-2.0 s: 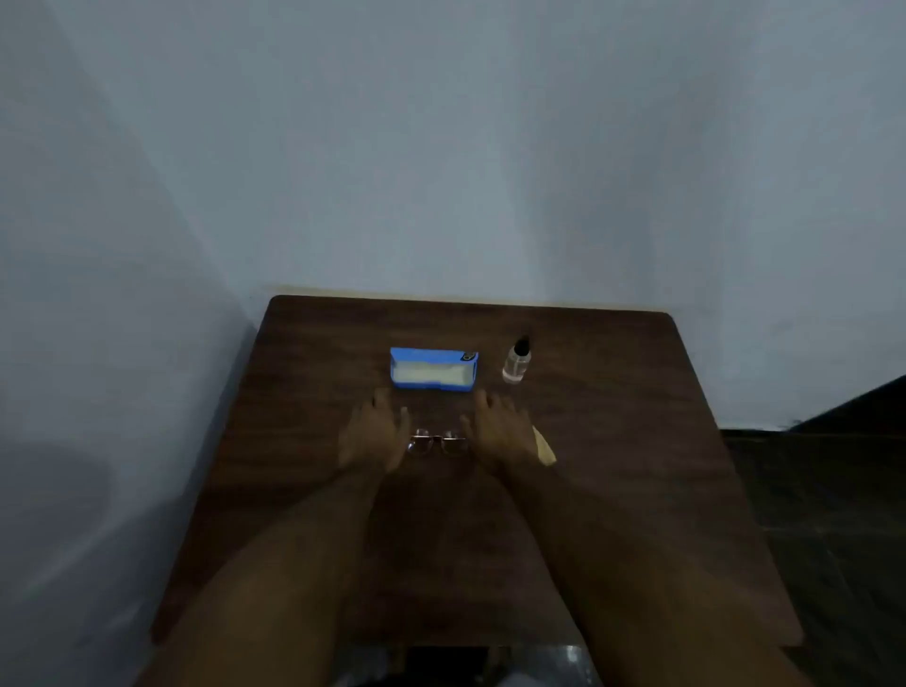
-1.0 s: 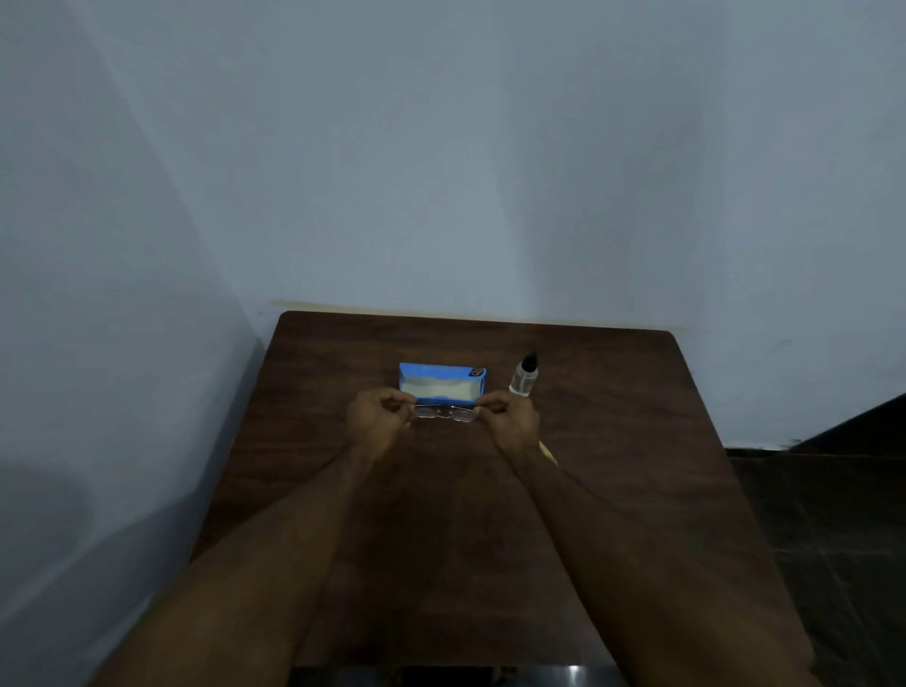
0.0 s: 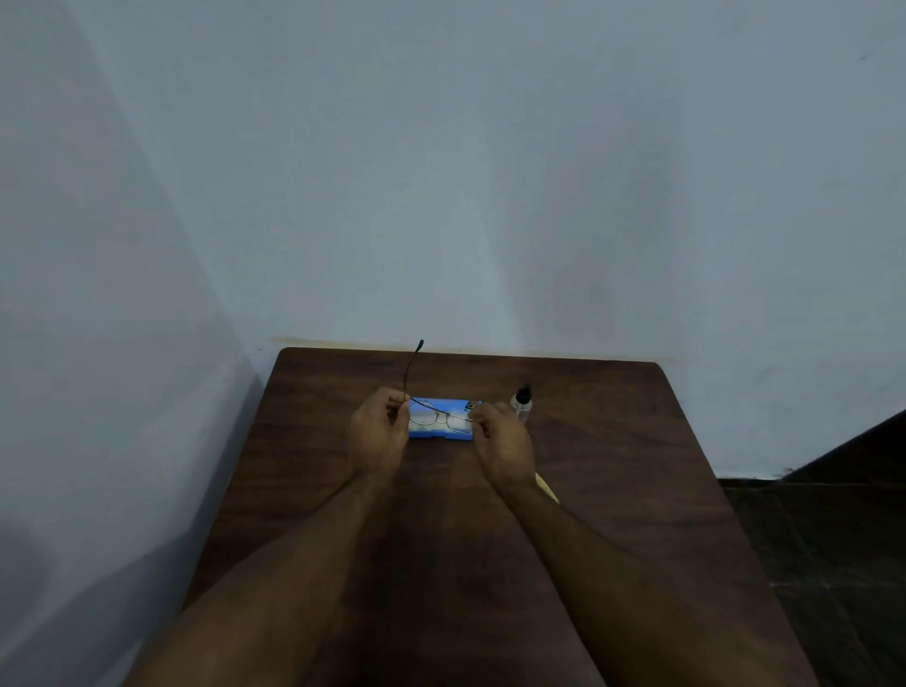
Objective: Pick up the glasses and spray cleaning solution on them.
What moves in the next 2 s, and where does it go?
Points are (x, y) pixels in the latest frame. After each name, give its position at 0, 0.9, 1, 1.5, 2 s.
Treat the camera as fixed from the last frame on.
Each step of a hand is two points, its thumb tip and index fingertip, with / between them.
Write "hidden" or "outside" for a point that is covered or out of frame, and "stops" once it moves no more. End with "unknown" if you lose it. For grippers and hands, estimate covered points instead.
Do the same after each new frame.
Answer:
round wire-frame glasses: (440, 416) (447, 420) (446, 425) (462, 423) (479, 420)
left hand: (402, 404)/(403, 402) (408, 411)/(405, 405) (406, 414)/(400, 395) (419, 423)/(429, 421) (436, 426)/(442, 421)
right hand: (479, 423)/(471, 419) (491, 416)/(489, 414) (490, 417)/(491, 406) (500, 408)/(497, 421) (517, 409)/(516, 426)

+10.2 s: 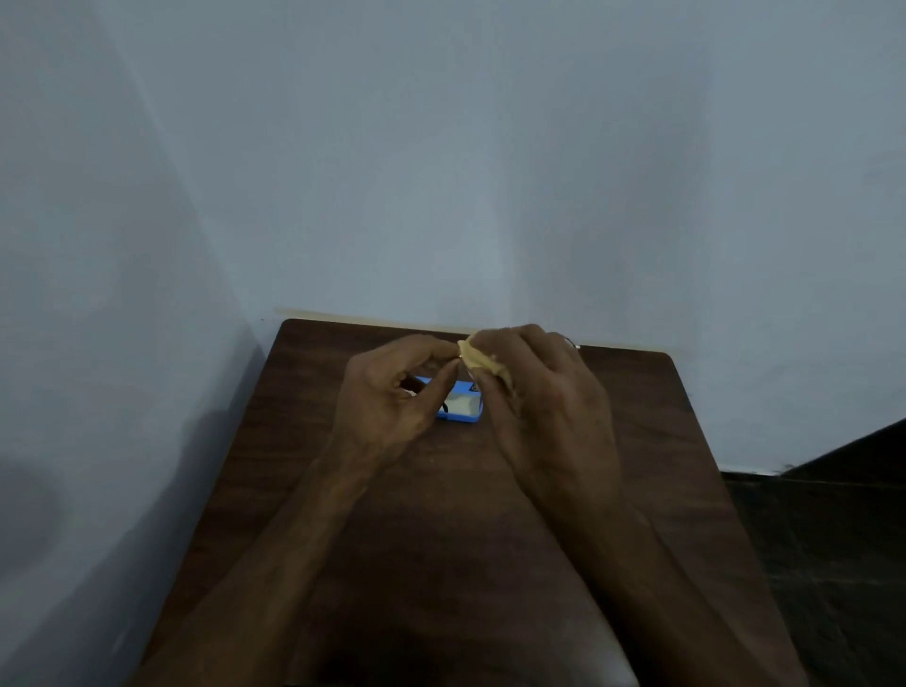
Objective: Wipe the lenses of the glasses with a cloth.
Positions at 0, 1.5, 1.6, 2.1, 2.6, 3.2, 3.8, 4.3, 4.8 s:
round wire-frame glasses: hidden (503, 338) (504, 338) (505, 317) (503, 330) (508, 326) (498, 327) (488, 315) (475, 310)
yellow cleaning cloth: (484, 361) (494, 344) (495, 329) (468, 355) (485, 315) (501, 321) (474, 330) (442, 329) (500, 321)
left hand: (448, 362)/(449, 349) (445, 342)/(441, 334) (447, 342)/(443, 335) (440, 332)/(436, 323) (445, 335)/(442, 330) (439, 333)/(435, 324) (430, 331)/(430, 326) (419, 325)/(418, 321) (403, 321)/(401, 312)
right hand: (488, 379)/(485, 354) (493, 361)/(494, 355) (493, 341)/(493, 336) (484, 374)/(481, 368) (482, 324)/(491, 302) (490, 322)/(509, 252) (469, 341)/(475, 248) (440, 342)/(443, 238) (495, 319)/(535, 215)

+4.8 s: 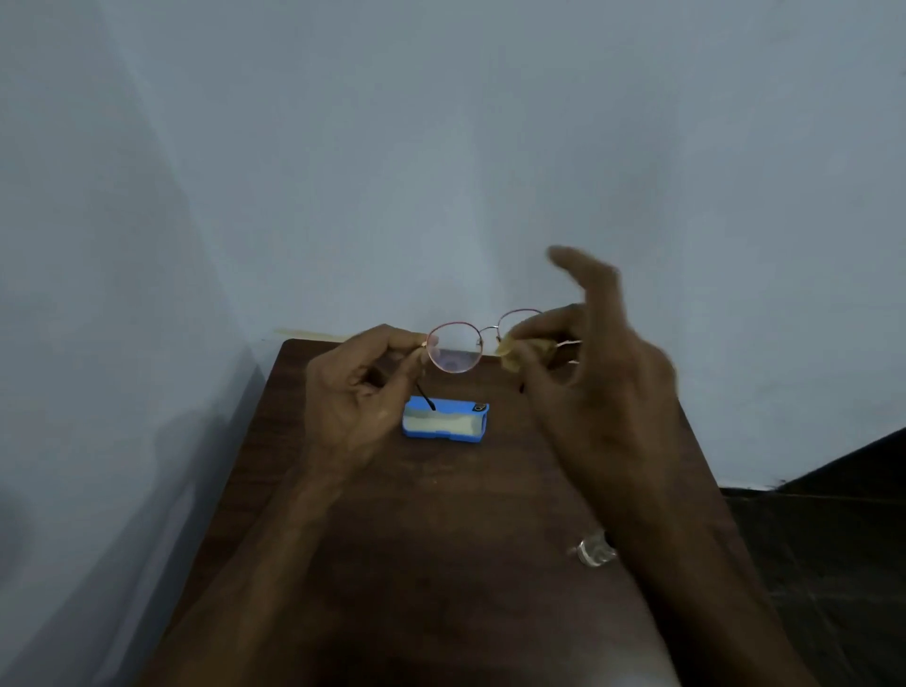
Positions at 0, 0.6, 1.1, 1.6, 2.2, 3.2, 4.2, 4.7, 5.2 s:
round wire-frame glasses: (490, 337) (493, 340) (490, 336) (481, 327) (490, 332) (507, 338) (506, 331) (513, 335) (527, 347)
yellow cleaning cloth: (521, 351) (538, 337) (526, 320) (519, 342) (514, 324) (552, 311) (574, 329) (546, 332) (550, 323)
left hand: (420, 348)/(418, 339) (422, 348)/(417, 335) (418, 343)/(410, 332) (412, 337)/(404, 322) (413, 341)/(405, 327) (437, 347)/(425, 336) (432, 337)/(425, 327) (439, 343)/(435, 329) (454, 351)/(453, 334)
right hand: (515, 348)/(556, 252) (541, 340)/(563, 244) (525, 320)/(551, 226) (516, 344)/(538, 253) (513, 330)/(534, 234) (560, 321)/(588, 210) (577, 341)/(611, 237) (553, 345)/(573, 242) (559, 334)/(583, 231)

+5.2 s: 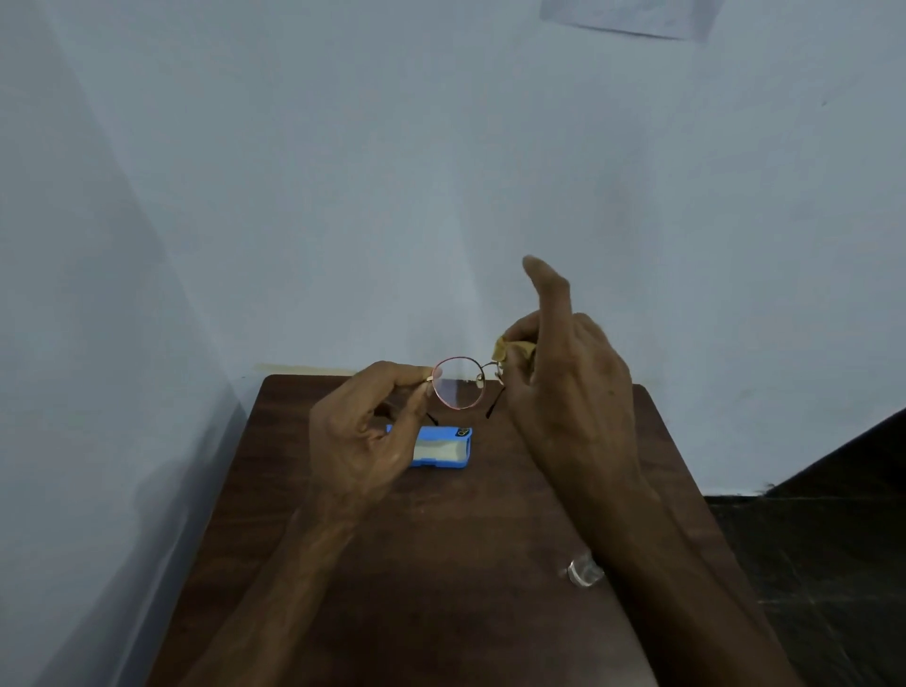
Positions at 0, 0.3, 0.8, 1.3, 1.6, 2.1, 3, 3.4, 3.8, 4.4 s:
round wire-frame glasses: (491, 374) (490, 381) (495, 358) (494, 363) (489, 360) (484, 354) (488, 354) (491, 355) (487, 354) (497, 359)
yellow cleaning cloth: (511, 350) (480, 360) (467, 393) (545, 359) (536, 354) (547, 345) (471, 378) (473, 388) (502, 379) (527, 361)
right hand: (521, 360)/(534, 263) (470, 376)/(493, 266) (461, 411)/(467, 298) (536, 364)/(561, 263) (530, 365)/(545, 263) (534, 352)/(556, 250) (455, 392)/(464, 278) (450, 401)/(465, 283) (478, 384)/(507, 269) (486, 369)/(512, 258)

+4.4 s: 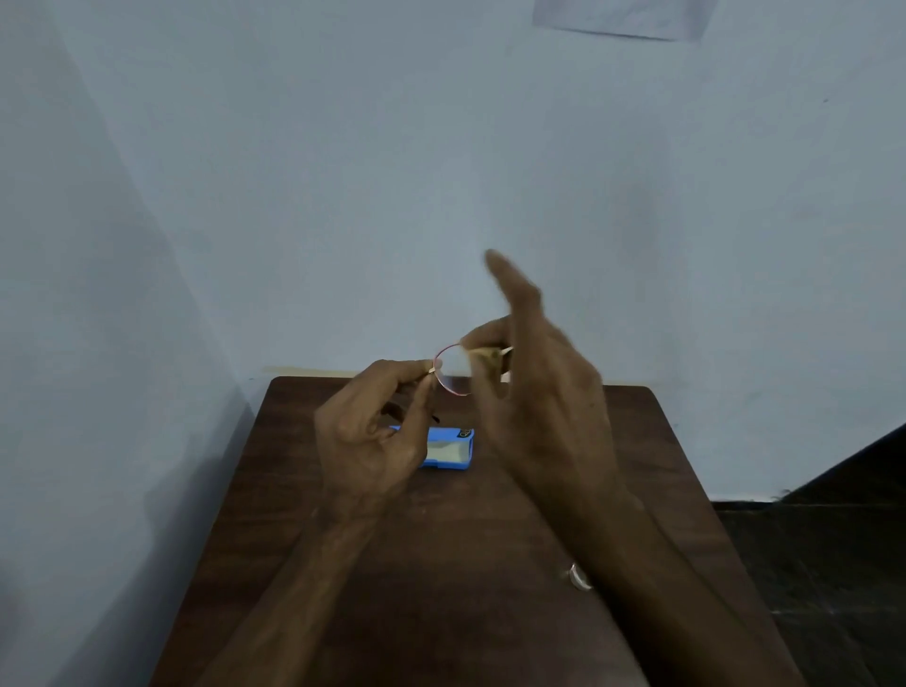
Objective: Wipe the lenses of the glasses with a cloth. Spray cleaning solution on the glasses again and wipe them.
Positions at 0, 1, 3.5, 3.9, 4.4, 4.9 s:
round wire-frame glasses: (487, 358) (482, 357) hidden (495, 400) (463, 405) (485, 417)
yellow cleaning cloth: (487, 356) (524, 368) hidden (516, 584) stops
right hand: (475, 368)/(496, 259) (510, 373)/(543, 268) (507, 550)/(504, 552) (544, 353)/(516, 386) (528, 377)/(529, 395) (550, 410)/(547, 414)

